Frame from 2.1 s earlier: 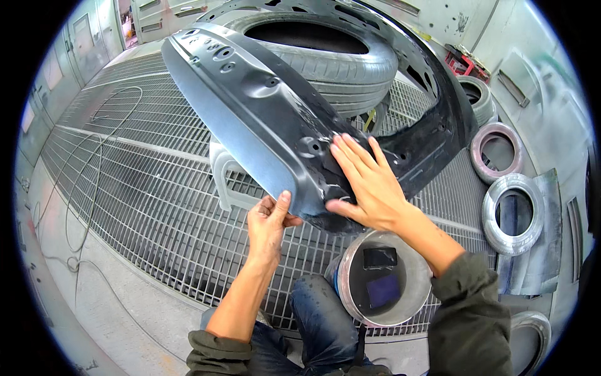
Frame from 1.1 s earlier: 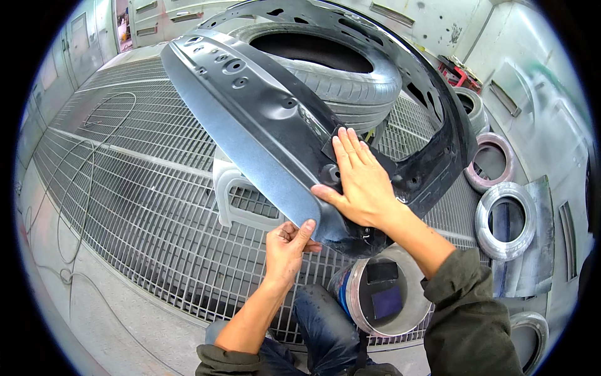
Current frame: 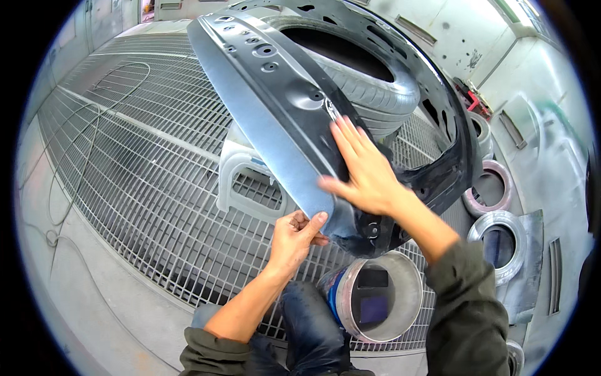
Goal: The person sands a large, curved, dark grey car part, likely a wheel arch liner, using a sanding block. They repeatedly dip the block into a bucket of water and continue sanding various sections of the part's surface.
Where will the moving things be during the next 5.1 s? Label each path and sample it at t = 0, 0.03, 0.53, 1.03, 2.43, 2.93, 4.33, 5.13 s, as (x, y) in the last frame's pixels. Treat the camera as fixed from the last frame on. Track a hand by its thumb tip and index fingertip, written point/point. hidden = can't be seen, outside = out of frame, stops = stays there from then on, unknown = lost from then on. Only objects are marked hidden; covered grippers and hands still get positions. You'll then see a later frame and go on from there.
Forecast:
black sandpaper sheet: (340, 155) (331, 137) (301, 113) (295, 147) (352, 166) (382, 237) (393, 175) (367, 147)
left hand: (322, 212)/(322, 220) (327, 211)/(326, 219) (335, 209)/(334, 217) (325, 210)/(322, 222) (322, 206)/(317, 218) (320, 203)/(316, 212) (320, 201)/(315, 212) (327, 202)/(322, 213)
right hand: (323, 184)/(341, 125) (314, 166)/(335, 111) (295, 162)/(314, 105) (298, 198)/(309, 130) (338, 185)/(351, 144) (366, 258)/(378, 219) (380, 185)/(391, 175) (348, 160)/(360, 152)

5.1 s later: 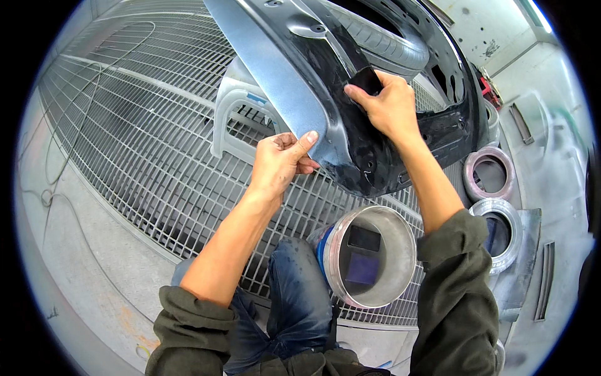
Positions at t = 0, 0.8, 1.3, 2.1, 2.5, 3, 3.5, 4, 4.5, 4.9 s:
black sandpaper sheet: (365, 82) (365, 81) (373, 91) (368, 85) (368, 92) (373, 88) (358, 96) (356, 88) (366, 131) (368, 149)
right hand: (344, 92)/(359, 88) (354, 85)/(368, 86) (354, 95)/(367, 97) (348, 89)/(358, 88) (350, 97)/(361, 96) (354, 94)/(364, 93) (339, 96)/(354, 96) (334, 94)/(352, 91) (340, 132)/(361, 126) (341, 155)/(362, 142)

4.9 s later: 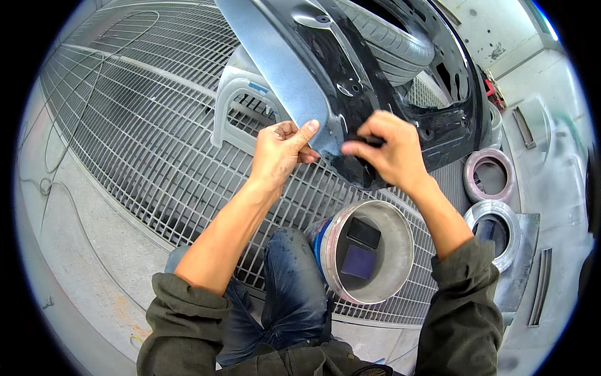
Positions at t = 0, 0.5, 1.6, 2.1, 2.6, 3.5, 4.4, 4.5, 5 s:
black sandpaper sheet: (370, 141) (370, 148) (387, 180) (420, 171) (407, 166) (336, 154) (338, 153) (330, 165) (324, 170)
left hand: (319, 119)/(313, 135) (315, 119)/(310, 134) (316, 118)/(307, 131) (332, 148)/(327, 155) (307, 120)/(308, 136) (292, 113)/(294, 121) (307, 111)/(305, 121) stops
right hand: (342, 145)/(364, 134) (346, 161)/(369, 147) (360, 167)/(383, 174) (454, 150)/(428, 159) (431, 159)/(420, 151) (356, 150)/(347, 117) (347, 161)/(342, 122) (341, 168)/(335, 131) (339, 169)/(331, 135)

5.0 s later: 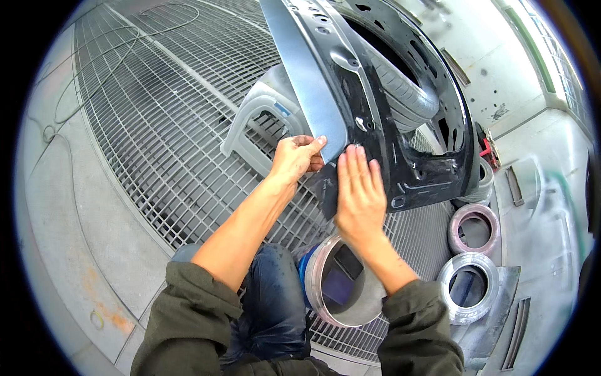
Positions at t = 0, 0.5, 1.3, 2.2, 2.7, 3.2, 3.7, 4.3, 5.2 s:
black sandpaper sheet: (330, 188) (338, 180) (323, 206) (311, 183) (333, 155) (337, 162) (339, 168) (319, 180) (383, 136)
right hand: (343, 190)/(342, 159) (347, 187)/(347, 156) (334, 205)/(333, 175) (329, 195)/(336, 157) (351, 164)/(347, 121) (352, 163)/(346, 118) (353, 169)/(349, 126) (338, 184)/(347, 145) (382, 141)/(388, 137)

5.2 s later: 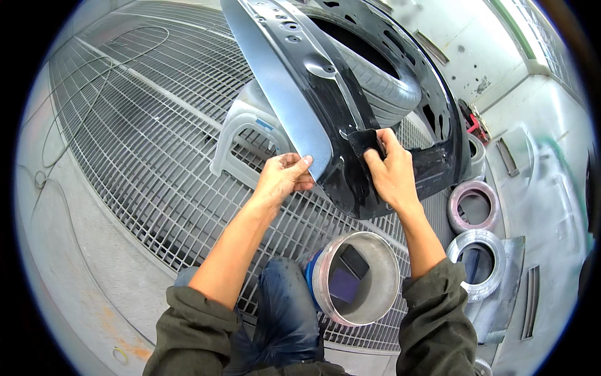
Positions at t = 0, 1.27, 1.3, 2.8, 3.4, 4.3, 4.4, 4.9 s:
black sandpaper sheet: (364, 143) (350, 149) (351, 155) (335, 167) (349, 194) (349, 206) (371, 225) (377, 219)
left hand: (310, 155)/(308, 164) (310, 157)/(307, 167) (311, 157)/(308, 167) (313, 155)/(310, 164) (308, 154)/(304, 164) (305, 152)/(300, 160) (303, 152)/(298, 161) (298, 151)/(294, 159)
right hand: (364, 149)/(370, 142) (331, 147)/(352, 152) (333, 154)/(354, 159) (327, 180)/(337, 158) (336, 202)/(350, 186) (335, 216)/(359, 205) (351, 231)/(373, 225) (369, 207)/(376, 226)

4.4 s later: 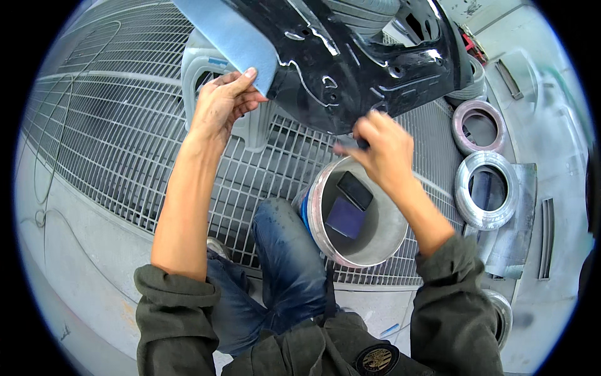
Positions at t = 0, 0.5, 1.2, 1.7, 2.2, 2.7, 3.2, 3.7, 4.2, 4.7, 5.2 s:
black sandpaper sheet: (362, 142) (370, 135) (370, 196) (322, 223) (304, 218) (291, 224) (278, 230) (197, 222) (146, 219) (177, 215) (282, 13)
metal water bucket: (357, 211) (357, 211) (357, 211) (357, 211) (357, 210) (369, 226) (340, 225) (240, 213) (191, 204) stops
left hand: (258, 69)/(256, 82) (251, 70)/(253, 81) (255, 73)/(256, 82) (257, 92)/(256, 97) (162, 86)/(164, 87) outside outside outside outside outside outside
right hand: (339, 153)/(365, 142) (357, 121)/(370, 144) (368, 190)/(367, 199) (317, 228)/(317, 224) (302, 221)/(305, 223) (309, 233)/(308, 237) (266, 221)/(270, 237) (189, 214)/(189, 232) (142, 214)/(148, 221) (178, 215)/(175, 228) (270, 11)/(290, 18)

